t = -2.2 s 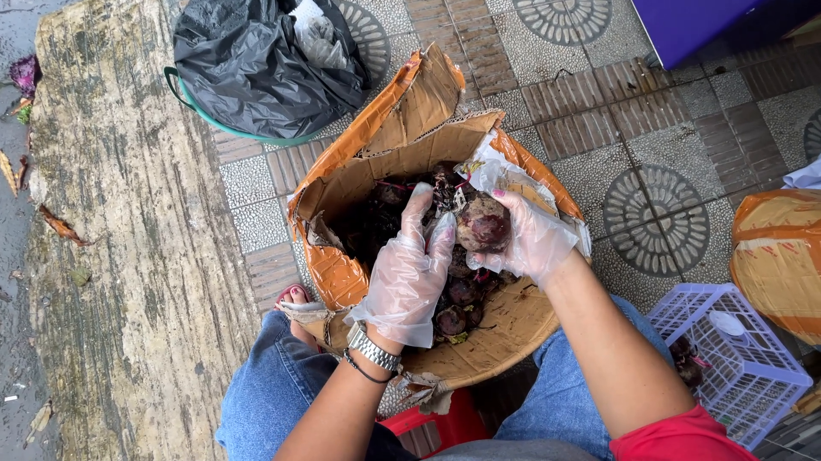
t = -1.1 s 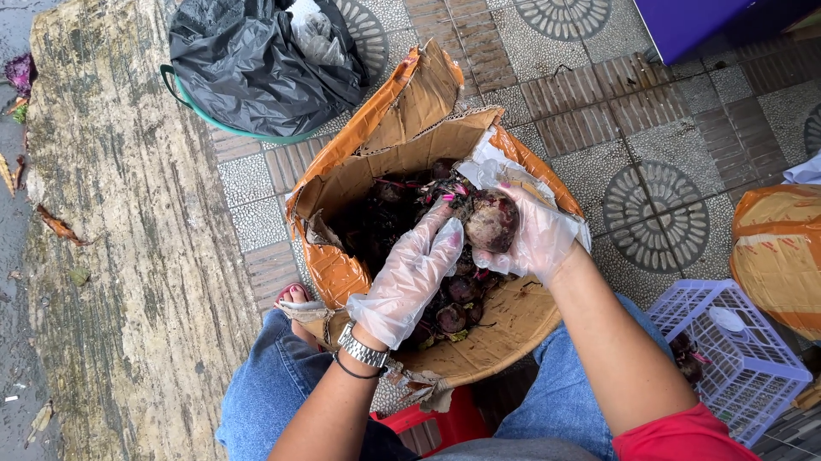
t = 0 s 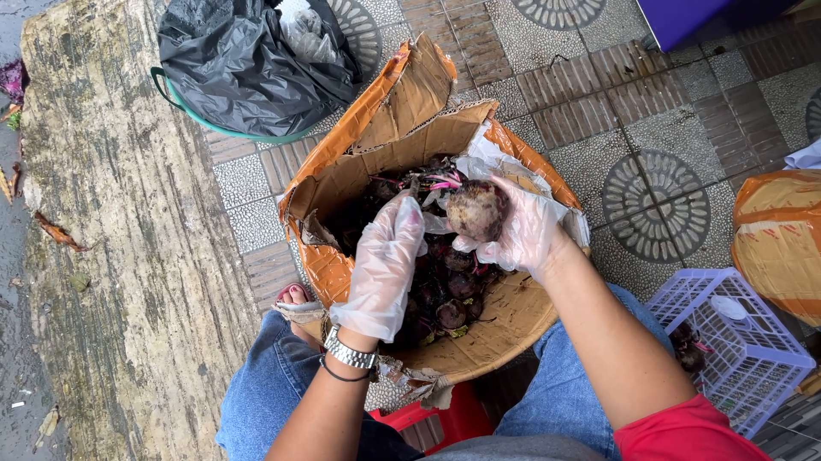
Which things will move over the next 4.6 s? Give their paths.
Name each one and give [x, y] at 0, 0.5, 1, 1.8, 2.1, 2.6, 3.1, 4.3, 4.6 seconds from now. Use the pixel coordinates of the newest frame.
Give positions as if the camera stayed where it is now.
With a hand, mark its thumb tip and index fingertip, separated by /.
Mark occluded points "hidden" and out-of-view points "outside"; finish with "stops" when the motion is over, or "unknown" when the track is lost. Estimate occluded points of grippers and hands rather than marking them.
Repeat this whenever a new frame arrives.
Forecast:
large dusty beetroot with pink stems: [477, 211] [482, 223] [489, 217] [483, 214] [479, 220] [487, 220] [464, 214] [485, 200] [449, 206]
left hand: [412, 202]/[415, 191] [448, 231]/[453, 198] [455, 219]/[453, 195] [449, 214]/[449, 202] [446, 213]/[444, 193] [447, 214]/[450, 201] [426, 215]/[434, 192] [419, 207]/[421, 202] [460, 210]/[436, 203]
right hand: [499, 194]/[479, 184] [482, 192]/[455, 202] [489, 181]/[480, 193] [496, 184]/[467, 213] [491, 191]/[466, 215] [510, 187]/[462, 220] [519, 206]/[461, 172] [504, 173]/[472, 181] [463, 211]/[446, 168]

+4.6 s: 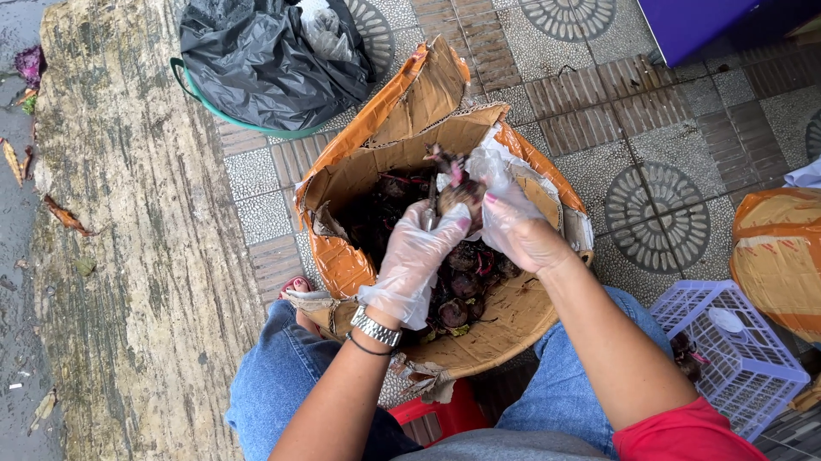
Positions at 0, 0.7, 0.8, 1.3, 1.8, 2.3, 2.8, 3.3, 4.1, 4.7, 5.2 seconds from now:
large dusty beetroot with pink stems: [460, 202] [456, 247] [448, 255] hidden hidden hidden hidden hidden hidden hidden [522, 188]
small knife with red handle: [432, 196] [450, 233] [453, 238] [466, 266] [487, 285] [549, 343] [554, 355] [575, 368] [322, 235] [358, 241] [484, 230]
left hand: [471, 207]/[446, 200] [459, 244]/[439, 238] [452, 252]/[418, 256] [508, 280]/[464, 233] [498, 303]/[464, 242] [548, 346]/[551, 292] [567, 354]/[568, 318] [580, 376]/[578, 333] [358, 239]/[364, 245] [347, 205]/[373, 219] [502, 238]/[505, 241]
right hand: [476, 206]/[460, 164] [540, 199]/[529, 174] [552, 202]/[548, 174] [533, 222]/[537, 210] [519, 239]/[531, 229] [559, 232]/[517, 193] [590, 236]/[515, 198] [612, 225]/[526, 181] [445, 279]/[452, 267] [415, 279]/[427, 252] [551, 166]/[525, 161]

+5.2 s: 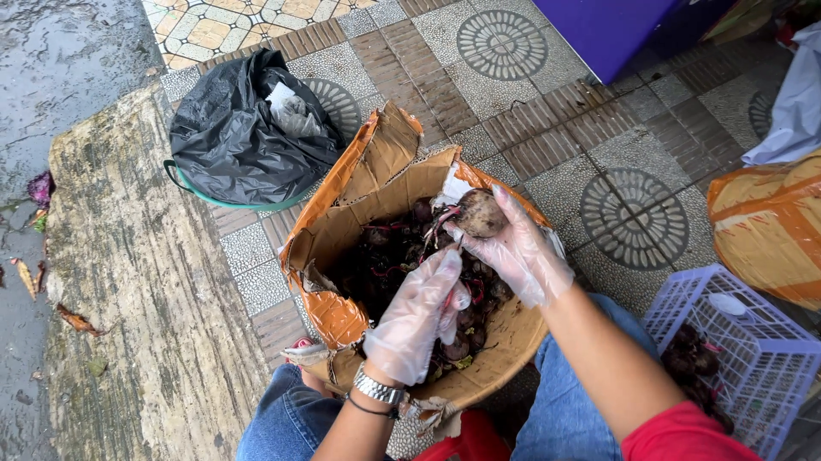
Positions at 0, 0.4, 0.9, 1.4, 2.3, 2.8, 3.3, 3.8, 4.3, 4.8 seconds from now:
large dusty beetroot with pink stems: [481, 214] [468, 210] [476, 215] [472, 213] [457, 220] [461, 222] [455, 215] [476, 207] [468, 215] [479, 200]
left hand: [458, 260]/[466, 262] [458, 231]/[457, 214] [447, 232]/[442, 205] [441, 242]/[437, 215] [426, 226]/[422, 223] [438, 222]/[414, 217] [422, 218]/[416, 200] [447, 228]/[439, 209] [438, 219]/[442, 213] [413, 215]/[409, 200]
right hand: [499, 190]/[479, 190] [490, 173]/[462, 190] [472, 176]/[455, 195] [460, 183]/[453, 197] [456, 199]/[440, 197] [510, 186]/[473, 183] [464, 172]/[440, 195] [487, 162]/[456, 199] [473, 174]/[446, 212] [488, 148]/[446, 195]

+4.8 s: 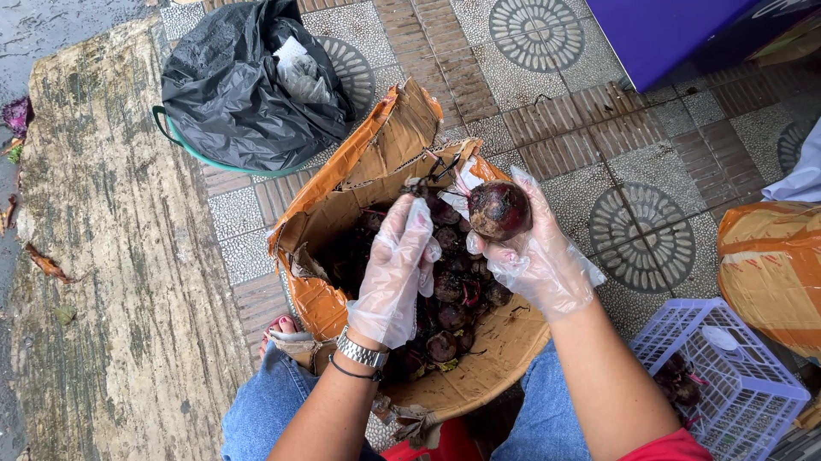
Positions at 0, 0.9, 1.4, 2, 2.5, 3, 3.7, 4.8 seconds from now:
large dusty beetroot with pink stems: [499, 210] [490, 225] [498, 222] [485, 228] [507, 241] [522, 250] [700, 244] hidden
small knife with red handle: hidden hidden hidden [444, 209] [455, 251] [466, 296] [430, 233] [376, 253]
left hand: [424, 218]/[420, 198] [467, 238]/[470, 208] [433, 218]/[438, 234] [449, 233]/[446, 211] [431, 217]/[403, 200] [483, 264]/[493, 237] [445, 240]/[417, 266] [386, 261]/[371, 259]
right hand: [519, 154]/[463, 198] [500, 192]/[473, 220] [516, 180]/[460, 216] [496, 189]/[466, 221] [528, 248]/[486, 218] [534, 217]/[497, 220] [728, 245]/[719, 221] [421, 306]/[422, 289]

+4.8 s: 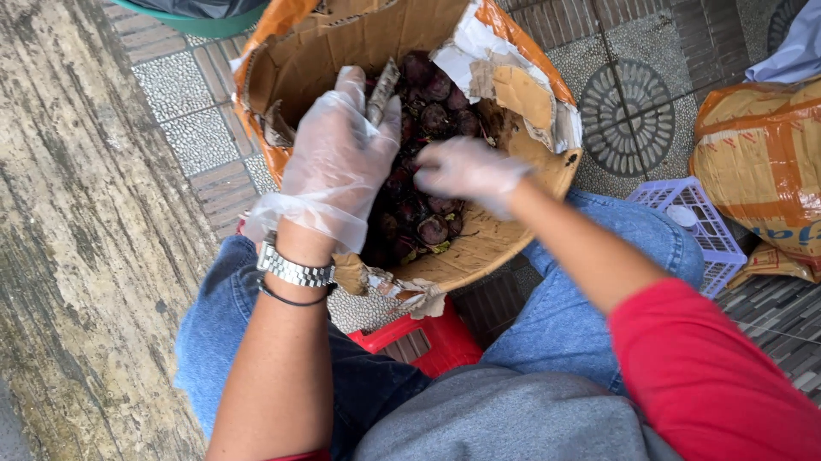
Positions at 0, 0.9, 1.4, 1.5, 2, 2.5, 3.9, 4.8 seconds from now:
small dark red beetroot: hidden hidden hidden [416, 152] [520, 86] [511, 54] [487, 65] [497, 61]
small knife with red handle: [381, 95] [348, 104] [364, 93] [367, 90] hidden hidden hidden hidden
left hand: [395, 104]/[374, 104] [358, 111]/[328, 85] [369, 105]/[333, 61] [388, 108]/[342, 67] [493, 104]/[463, 97] [522, 87]/[480, 68] [471, 59]/[426, 61] [487, 90]/[445, 79]
right hand: [420, 178]/[418, 163] [340, 193]/[340, 175] [376, 187]/[380, 153] [413, 147]/[415, 124] [576, 26]/[527, 58] [542, 37]/[516, 38] [568, 11]/[505, 29] [515, 26]/[498, 20]

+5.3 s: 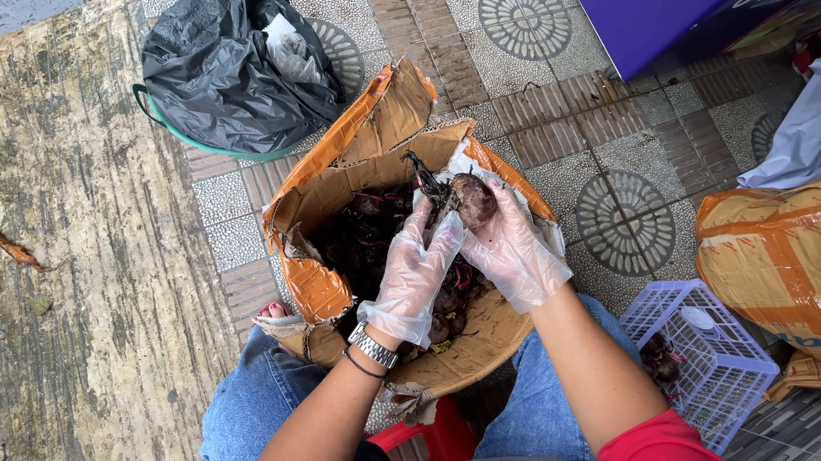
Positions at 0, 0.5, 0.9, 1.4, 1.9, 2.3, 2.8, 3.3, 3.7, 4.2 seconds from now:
left hand: [457, 218]/[430, 195] [461, 207]/[441, 190] [415, 204]/[426, 213] [464, 221]/[442, 193] [459, 218]/[443, 197] [426, 213]/[437, 210] [462, 219]/[440, 193] [459, 211]/[442, 197] [450, 211]/[434, 198] [449, 211]/[428, 203]
right hand: [488, 173]/[466, 174] [479, 177]/[458, 173] [485, 175]/[477, 174] [483, 189]/[474, 175] [476, 203]/[468, 176] [472, 204]/[466, 178] [464, 210]/[460, 180] [444, 245]/[467, 184] [470, 211]/[468, 171] [430, 231]/[472, 182]

